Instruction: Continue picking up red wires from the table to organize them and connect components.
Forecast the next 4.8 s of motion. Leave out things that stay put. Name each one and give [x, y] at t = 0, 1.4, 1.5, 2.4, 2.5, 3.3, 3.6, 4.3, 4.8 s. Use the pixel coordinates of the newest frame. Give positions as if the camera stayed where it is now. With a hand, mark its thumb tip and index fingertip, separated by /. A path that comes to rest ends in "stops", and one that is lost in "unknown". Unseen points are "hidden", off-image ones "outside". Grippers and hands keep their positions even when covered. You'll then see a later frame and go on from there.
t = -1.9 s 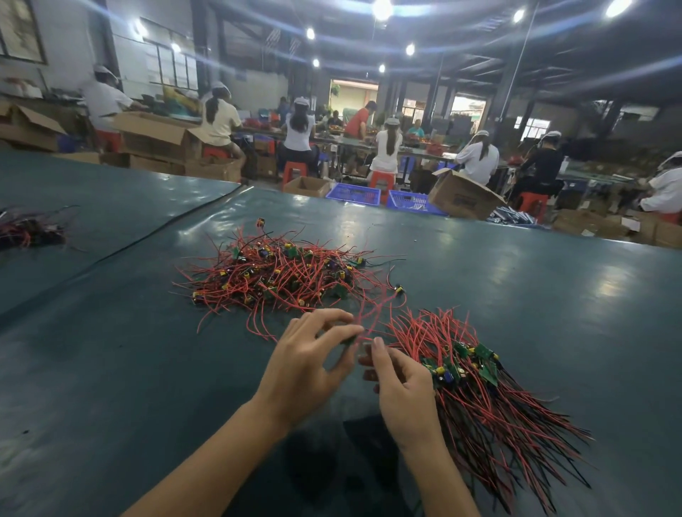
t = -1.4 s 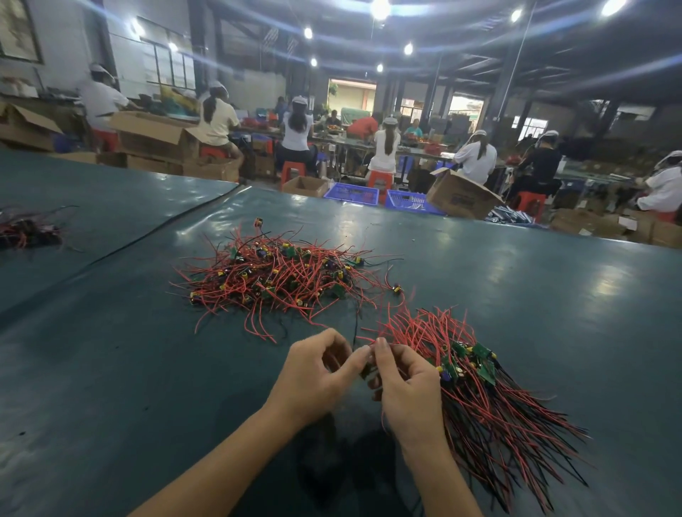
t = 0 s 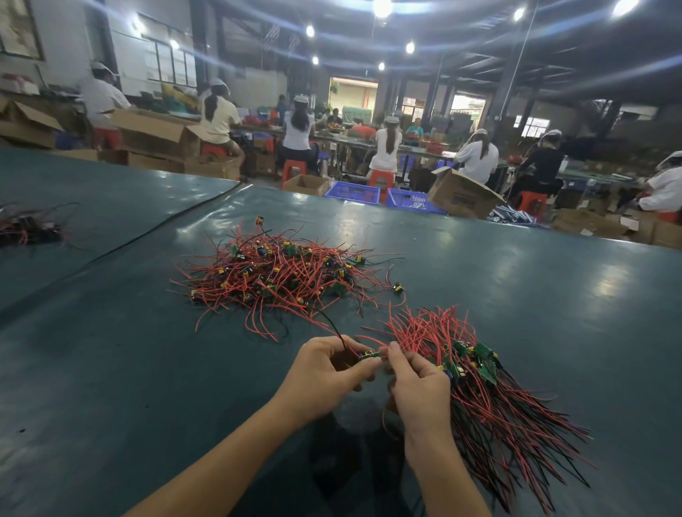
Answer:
small circuit board with red and black wires: [369, 355] [343, 326] [344, 320] [380, 344] [368, 351] [368, 347] [364, 343] [368, 352] [389, 350]
left hand: [379, 361]/[374, 359] [352, 325]/[356, 326] [347, 319]/[356, 326] [367, 361]/[387, 368] [383, 362]/[393, 373] [383, 344]/[387, 373] [381, 342]/[388, 366] [378, 337]/[377, 372] [334, 329]/[323, 352]
right hand: [388, 342]/[374, 356] [451, 322]/[420, 322] [469, 327]/[411, 321] [393, 333]/[373, 344] [385, 332]/[365, 345] [445, 331]/[425, 336] [438, 322]/[413, 337] [430, 323]/[396, 339] [407, 330]/[392, 388]

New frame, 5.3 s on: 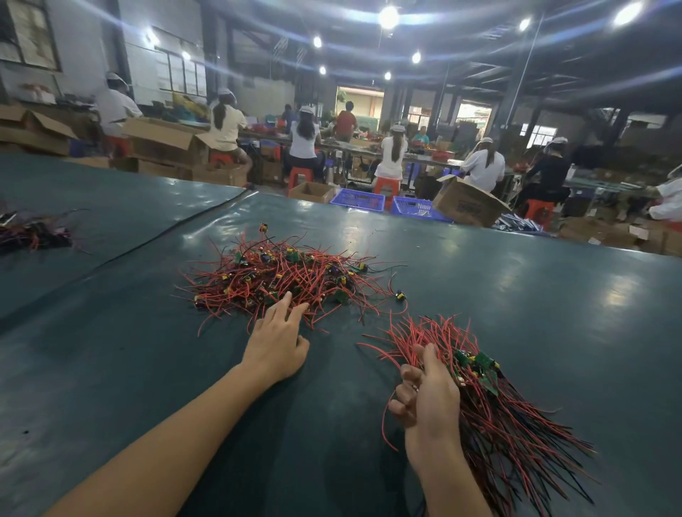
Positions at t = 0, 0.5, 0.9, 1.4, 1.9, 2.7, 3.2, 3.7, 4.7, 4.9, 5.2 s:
small circuit board with red and black wires: hidden [303, 322] [353, 371] [323, 346] [322, 338] [341, 357] [337, 357] [346, 362] [317, 336] [333, 352] [352, 371]
left hand: [301, 333]/[303, 300] [310, 329]/[315, 320] [359, 361]/[356, 358] [321, 335]/[346, 359] [320, 327]/[327, 337] [350, 348]/[349, 365] [343, 345]/[345, 364] [356, 362]/[355, 373] [309, 317]/[323, 344] [332, 324]/[340, 371] [353, 342]/[360, 379]
right hand: [427, 343]/[410, 347] [381, 348]/[377, 353] [363, 350]/[330, 371] [340, 357]/[323, 388] [353, 347]/[347, 357] [349, 344]/[335, 355] [401, 336]/[387, 332] [357, 350]/[340, 357] [429, 337]/[395, 339] [390, 338]/[361, 350] [356, 350]/[345, 363]

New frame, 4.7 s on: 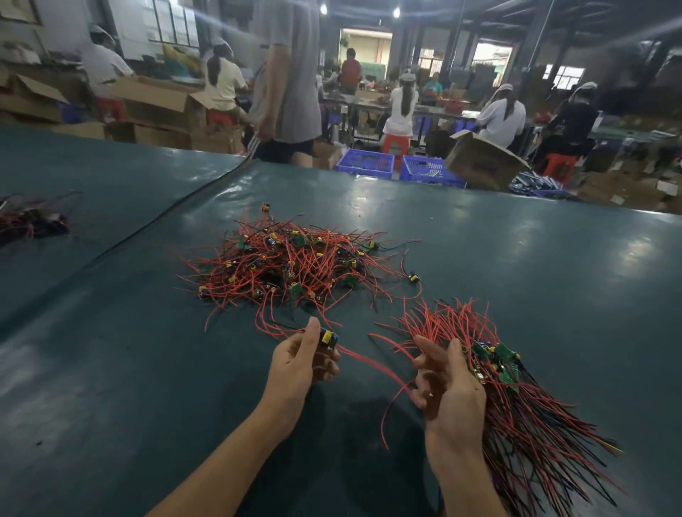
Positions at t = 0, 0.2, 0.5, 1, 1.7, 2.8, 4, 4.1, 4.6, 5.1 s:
small circuit board with red and black wires: [328, 338] [346, 360] [367, 378] [358, 362] [342, 353] [356, 362] hidden hidden hidden hidden
small circuit board with red and black wires: [295, 290] [295, 290] [295, 290] [295, 290] [295, 290] [295, 290] [295, 290] [295, 290] [307, 305] [358, 369]
left hand: [319, 319]/[334, 345] [344, 330]/[354, 379] [367, 347]/[376, 387] [375, 355]/[379, 387] [361, 341]/[363, 386] [374, 353]/[364, 402] [307, 312]/[299, 285] [306, 309]/[293, 280] [307, 307]/[309, 297] [360, 366]/[367, 356]
right hand: [449, 339]/[412, 342] [407, 344]/[375, 353] [370, 355]/[359, 369] [384, 351]/[368, 355] [471, 339]/[446, 336] [431, 337]/[399, 341] [441, 339]/[435, 331] [437, 339]/[432, 332] [415, 340]/[399, 339] [373, 347]/[352, 353]

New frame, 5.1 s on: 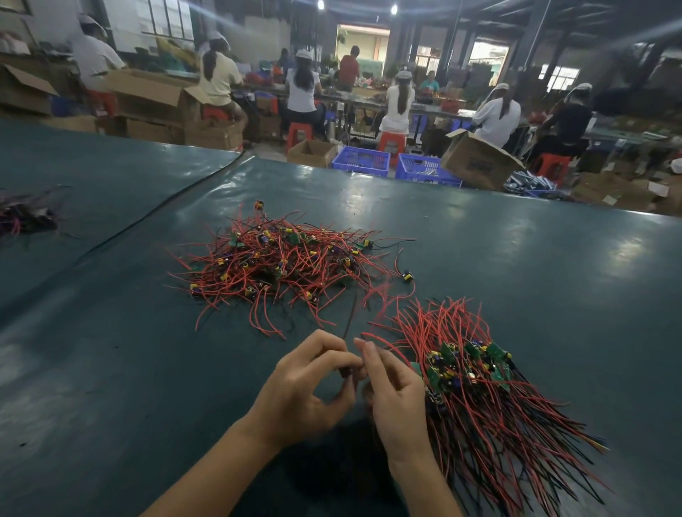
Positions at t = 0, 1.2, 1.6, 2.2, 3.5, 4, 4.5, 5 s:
small circuit board with red and black wires: [350, 370] [355, 357] [365, 360] [365, 361] [328, 331] [333, 351] [362, 392] [364, 380]
left hand: [352, 367]/[359, 356] [356, 345]/[362, 368] [367, 361]/[368, 359] [367, 360]/[368, 361] [326, 325]/[335, 331] [343, 333]/[346, 359] [381, 387]/[357, 403] [379, 367]/[356, 394]
right hand: [365, 348]/[344, 353] [379, 345]/[364, 352] [374, 344]/[359, 346] [440, 336]/[423, 330] [427, 338]/[418, 339] [386, 340]/[359, 346] [424, 337]/[407, 345] [368, 347]/[352, 360]

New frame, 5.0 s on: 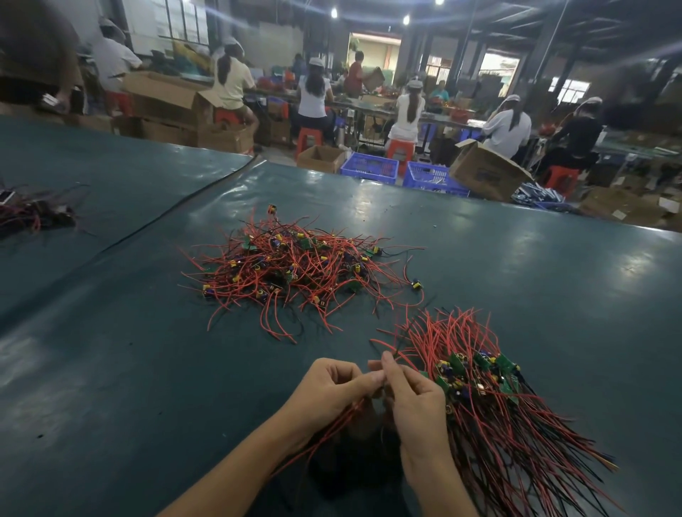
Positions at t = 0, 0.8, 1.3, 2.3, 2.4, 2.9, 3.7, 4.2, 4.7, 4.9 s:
small circuit board with red and black wires: [377, 386] [428, 366] hidden hidden hidden hidden hidden hidden hidden hidden
small circuit board with red and black wires: hidden hidden hidden hidden [349, 350] [345, 340] [362, 338] [369, 349] [368, 368] [367, 368]
small circuit board with red and black wires: hidden hidden hidden hidden hidden hidden [350, 350] [361, 365] [370, 343] [378, 341]
left hand: [391, 374]/[366, 400] [349, 337]/[354, 365] [299, 337]/[295, 319] [358, 347]/[357, 354] [342, 337]/[340, 350] [349, 343]/[360, 362] [364, 378]/[367, 382] [364, 374]/[381, 407] [361, 349]/[364, 354] [360, 345]/[360, 355]
right hand: [379, 353]/[364, 366] [441, 351]/[424, 379] [464, 353]/[451, 345] [387, 354]/[354, 364] [396, 352]/[360, 364] [390, 358]/[359, 375] [364, 366]/[364, 339] [367, 371]/[371, 352] [378, 367]/[370, 341] [379, 364]/[375, 343]

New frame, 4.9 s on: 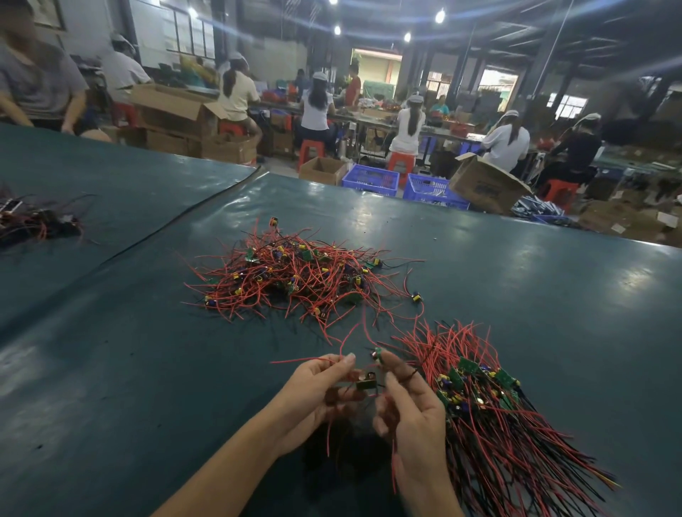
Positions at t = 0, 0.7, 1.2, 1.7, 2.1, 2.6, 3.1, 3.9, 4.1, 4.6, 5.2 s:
small circuit board with red and black wires: [367, 383] [327, 343] [289, 320] [293, 331] stops
small circuit board with red and black wires: [377, 355] [431, 357] [432, 359] [384, 363] [361, 380] [359, 393] [364, 381] [362, 385] [364, 387] [363, 387] [350, 393]
left hand: [360, 359]/[359, 368] [309, 324]/[305, 332] [270, 315]/[270, 315] [357, 355]/[369, 366] [359, 365]/[354, 366] [364, 375]/[362, 369] [369, 377]/[369, 374] [374, 382]/[377, 380] [374, 383]/[377, 398] [378, 383]/[367, 402] [377, 392]/[367, 407]
right hand: [378, 377]/[375, 357] [418, 368]/[432, 351] [414, 371]/[430, 354] [383, 376]/[382, 365] [365, 386]/[365, 372] [360, 378]/[359, 372] [378, 375]/[371, 373] [377, 370]/[368, 368] [388, 367]/[369, 369] [429, 358]/[406, 359] [433, 361]/[415, 360]

